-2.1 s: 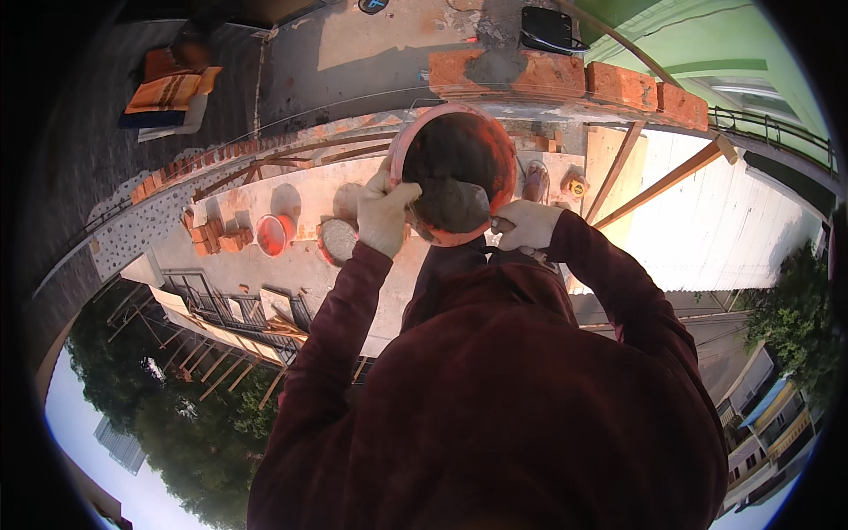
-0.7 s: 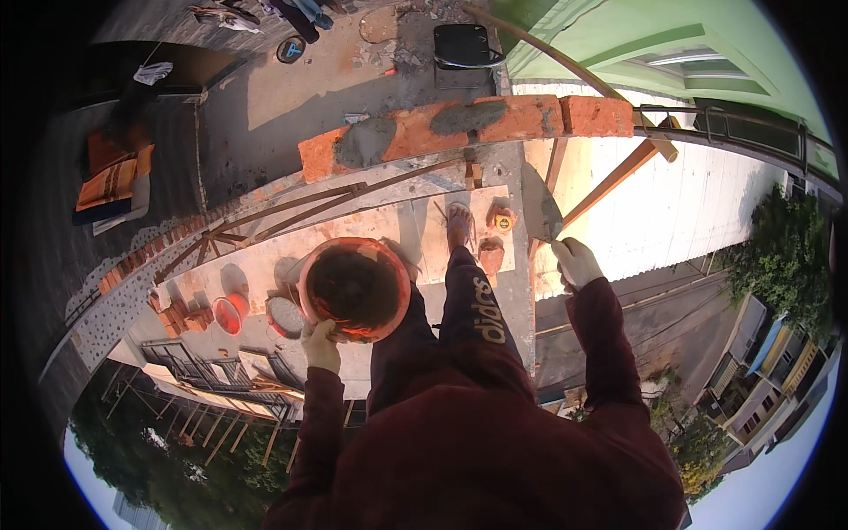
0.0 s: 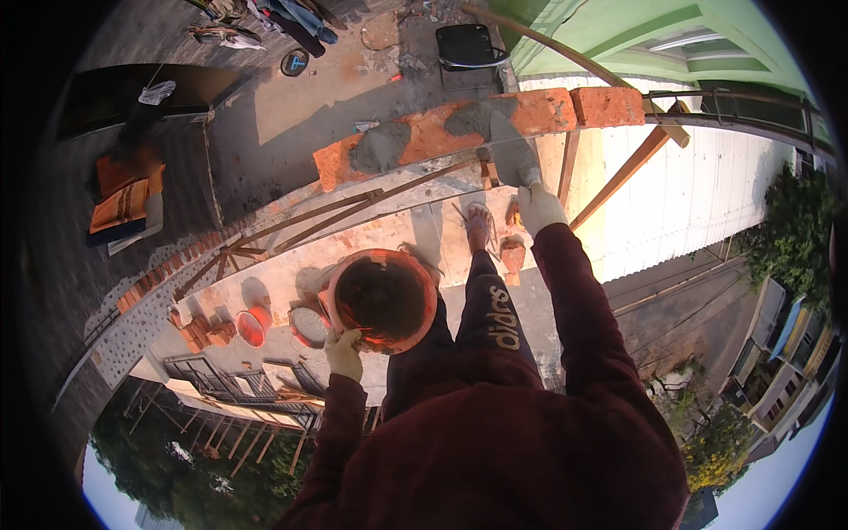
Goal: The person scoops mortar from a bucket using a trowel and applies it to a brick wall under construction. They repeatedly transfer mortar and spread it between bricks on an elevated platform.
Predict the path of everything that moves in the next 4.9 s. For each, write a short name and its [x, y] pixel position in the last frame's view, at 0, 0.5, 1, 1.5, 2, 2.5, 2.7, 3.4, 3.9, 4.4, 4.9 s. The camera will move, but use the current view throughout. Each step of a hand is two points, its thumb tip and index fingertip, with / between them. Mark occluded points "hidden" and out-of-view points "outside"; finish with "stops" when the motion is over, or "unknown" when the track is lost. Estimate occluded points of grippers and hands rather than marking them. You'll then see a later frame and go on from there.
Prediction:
red mortar bucket: [380, 301] [366, 298] [372, 300] [378, 291] [380, 296] [387, 299] [379, 302] [349, 292] [350, 290] [359, 302] [383, 293]
steel trowel with wooden handle: [514, 156] [507, 149] [521, 158] [525, 173] [615, 170] [523, 79] [557, 81] [378, 296] [379, 276] [407, 258] [387, 307]
left hand: [355, 330]/[349, 331] [341, 329]/[335, 329] [346, 326]/[341, 325] [352, 321]/[347, 320] [356, 326]/[351, 323] [359, 333]/[356, 325] [349, 333]/[345, 323] [308, 318]/[306, 317] [316, 311]/[314, 307] [320, 307]/[311, 317] [324, 308]/[309, 261]
right hand: [521, 189]/[529, 193] [513, 179]/[514, 189] [520, 191]/[521, 199] [561, 199]/[563, 194] [637, 214]/[643, 198] [567, 88]/[567, 85] [627, 123]/[617, 104] [442, 299]/[434, 286] [439, 318]/[446, 295] [459, 291]/[467, 278] [434, 352]/[448, 338]

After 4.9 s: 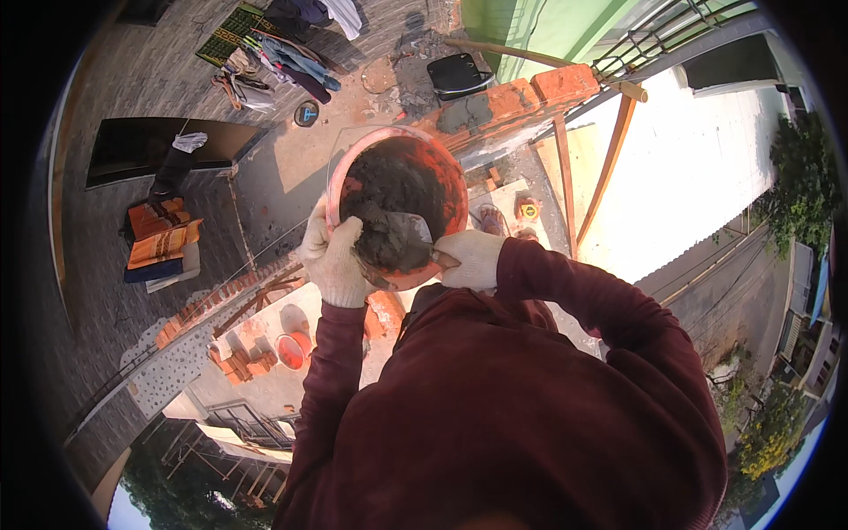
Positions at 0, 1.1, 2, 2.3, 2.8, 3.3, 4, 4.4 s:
red mortar bucket: [396, 207] [343, 255] [365, 276] [373, 275] [375, 270] [370, 264] [372, 264] [379, 256]
steel trowel with wooden handle: [404, 241] [537, 99] [544, 122] [554, 109] [550, 122] [538, 128] [506, 134] [514, 126]
left hand: [354, 219]/[344, 187] [301, 271]/[296, 278] [330, 301]/[323, 293] [335, 296]/[330, 294] [337, 288]/[332, 273] [330, 279]/[328, 266] [334, 273]/[332, 260] [341, 265]/[343, 249]
right hand: [447, 276]/[458, 264] [536, 120]/[520, 114] [554, 144]/[558, 152] [558, 133]/[553, 146] [556, 141]/[556, 153] [535, 148]/[520, 147] [503, 152]/[486, 156] [511, 147]/[492, 148]

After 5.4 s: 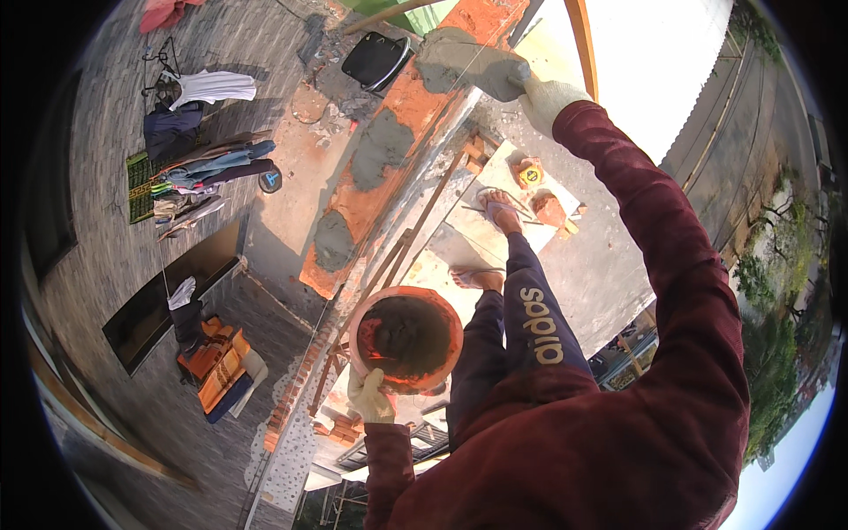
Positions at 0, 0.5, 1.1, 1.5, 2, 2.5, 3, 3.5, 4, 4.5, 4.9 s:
red mortar bucket: [405, 339] [404, 344] [406, 343] [413, 333] [416, 334] [419, 348] [373, 405] [313, 473] [313, 491] [324, 501] [325, 509]
steel trowel with wooden handle: [488, 72] [477, 56] [448, 117] [443, 136] [500, 169] [428, 32] [355, 315] [334, 435] [322, 464] [285, 481] [317, 463]
left hand: [380, 372]/[364, 352] [380, 375]/[366, 357] [379, 376]/[367, 355] [384, 364]/[376, 345] [392, 368]/[377, 345] [406, 383]/[386, 367] [372, 433]/[354, 422] [317, 495]/[290, 484] [314, 508]/[290, 499] [324, 513]/[298, 508] [330, 521]/[306, 517]
right hand: [527, 98]/[535, 92] [533, 106]/[529, 91] [452, 152]/[440, 160] [452, 166]/[437, 181] [530, 211]/[529, 211] [458, 8]/[460, 8] [421, 297]/[380, 278] [343, 418]/[327, 414] [320, 454]/[303, 450] [297, 466]/[277, 464] [335, 457]/[318, 436]

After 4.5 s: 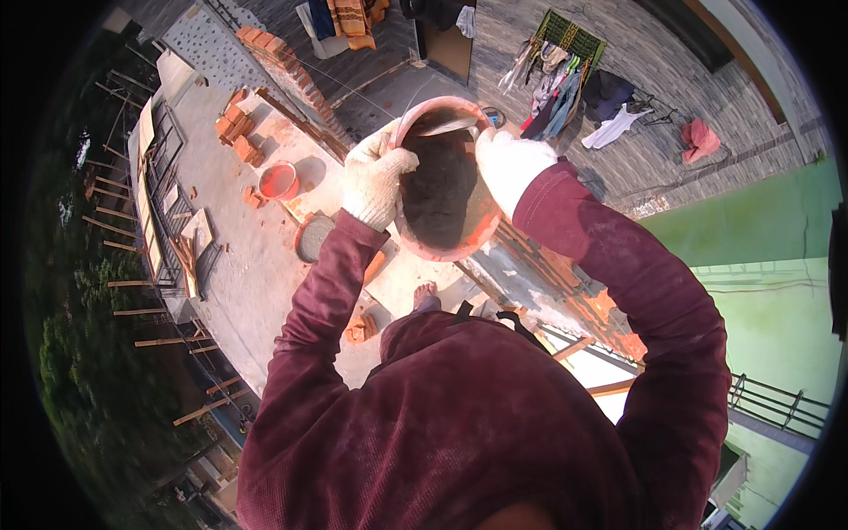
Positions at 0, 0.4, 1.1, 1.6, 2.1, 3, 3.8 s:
red mortar bucket: [445, 178] [432, 171] [478, 191] [468, 236] [421, 273] [421, 277] [464, 202]
steel trowel with wooden handle: [450, 127] [449, 175] [454, 225] [483, 255] [556, 226] [552, 243] [483, 171]
left hand: [410, 158]/[415, 119] [395, 159]/[396, 120] [441, 184]/[443, 140] [438, 225]/[430, 205] [392, 273]/[385, 257] [392, 273]/[388, 258] [434, 167]/[434, 153]
right hand: [501, 179]/[500, 153] [489, 218]/[504, 208] [472, 275]/[478, 276] [523, 303]/[506, 302] [567, 259]/[569, 251] [573, 262]/[575, 272] [523, 214]/[523, 185]

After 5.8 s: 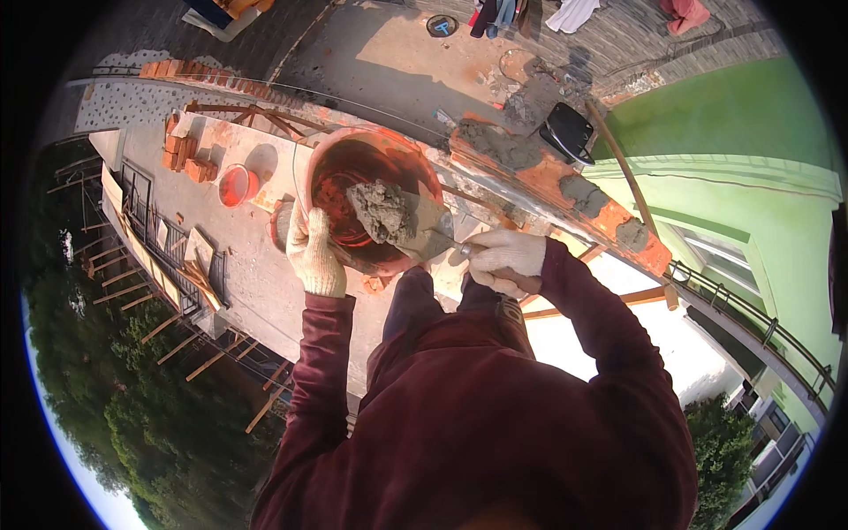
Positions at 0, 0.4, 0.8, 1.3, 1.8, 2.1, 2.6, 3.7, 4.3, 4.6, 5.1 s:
red mortar bucket: [374, 199] [351, 269] [357, 278] [364, 281] [372, 272] [369, 276] [377, 274] [377, 277] [359, 221] [332, 167] [307, 161]
steel trowel with wooden handle: [408, 221] [518, 148] [530, 135] [508, 141] [498, 144] [516, 150] [526, 146] [471, 102] [465, 167] [473, 241] [446, 256]
left hand: [319, 214]/[308, 194] [315, 284]/[313, 274] [319, 301]/[323, 297] [328, 303]/[326, 296] [335, 294]/[333, 286] [334, 297]/[331, 289] [343, 295]/[339, 285] [355, 298]/[355, 293] [347, 243]/[349, 244] [325, 189]/[325, 194] [295, 197]/[278, 210]
right hand: [475, 256]/[464, 265] [542, 182]/[547, 179] [554, 175]/[558, 169] [534, 159]/[542, 165] [528, 155]/[537, 167] [542, 160]/[554, 165] [557, 164]/[564, 170] [502, 98]/[490, 90] [509, 213]/[508, 188] [482, 276]/[486, 275] [452, 284]/[457, 281]

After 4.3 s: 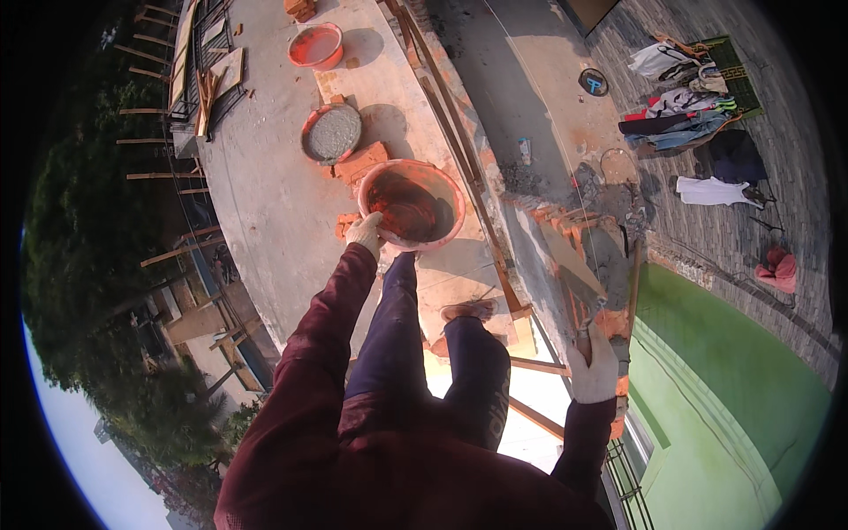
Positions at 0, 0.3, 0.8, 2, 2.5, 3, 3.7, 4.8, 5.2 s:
red mortar bucket: [411, 204] [422, 120] [401, 88] stops
steel trowel with wooden handle: [572, 272] [499, 317] [458, 303] [481, 284] [496, 260] [460, 265] [475, 302] [614, 340] [614, 334]
red bucket full of mortar: [331, 134] [331, 134] [331, 134] [435, 198] [470, 250] stops
left hand: [377, 212]/[377, 212] [395, 132]/[389, 136] [360, 114]/[331, 109] [404, 188]/[401, 202] [462, 253]/[458, 261] [379, 308]/[386, 289] [386, 303]/[388, 290] [406, 331]/[403, 314] [406, 339]/[402, 320]
right hand: [574, 350]/[590, 327] [486, 359]/[489, 359] [450, 340]/[454, 337] [476, 321]/[484, 326] [501, 289]/[501, 287] [457, 290]/[457, 287] [487, 347]/[490, 342] [618, 381]/[616, 381] [618, 372]/[616, 372]

